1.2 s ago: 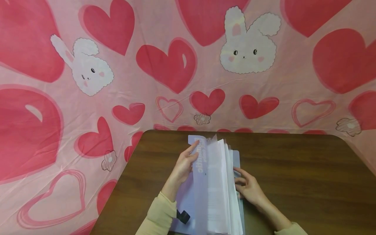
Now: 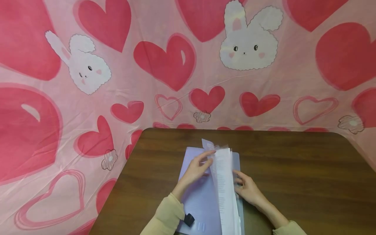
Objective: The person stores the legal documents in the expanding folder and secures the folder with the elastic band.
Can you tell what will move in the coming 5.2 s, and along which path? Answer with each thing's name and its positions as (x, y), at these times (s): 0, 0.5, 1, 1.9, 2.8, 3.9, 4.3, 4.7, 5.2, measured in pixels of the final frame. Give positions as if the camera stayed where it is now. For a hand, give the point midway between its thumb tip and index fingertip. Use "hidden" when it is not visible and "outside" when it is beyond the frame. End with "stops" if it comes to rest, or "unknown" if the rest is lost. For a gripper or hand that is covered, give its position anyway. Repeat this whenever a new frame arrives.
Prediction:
left hand: (215, 157) (221, 158) (222, 175) (203, 178) (204, 175) stops
right hand: (233, 182) (233, 182) (235, 183) (237, 182) (248, 176) (241, 179) (231, 181) (227, 184) (227, 186)

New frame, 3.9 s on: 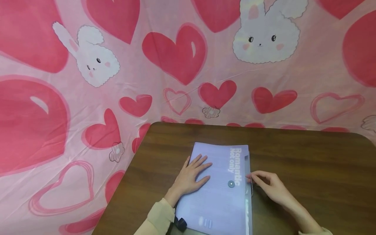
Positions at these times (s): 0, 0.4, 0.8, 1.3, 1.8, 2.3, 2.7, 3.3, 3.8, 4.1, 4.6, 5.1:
right hand: (250, 179) (239, 181) (235, 183) (236, 185) (236, 184) (236, 183) (234, 182) (231, 181) (230, 183) (229, 183) (229, 184) (226, 185)

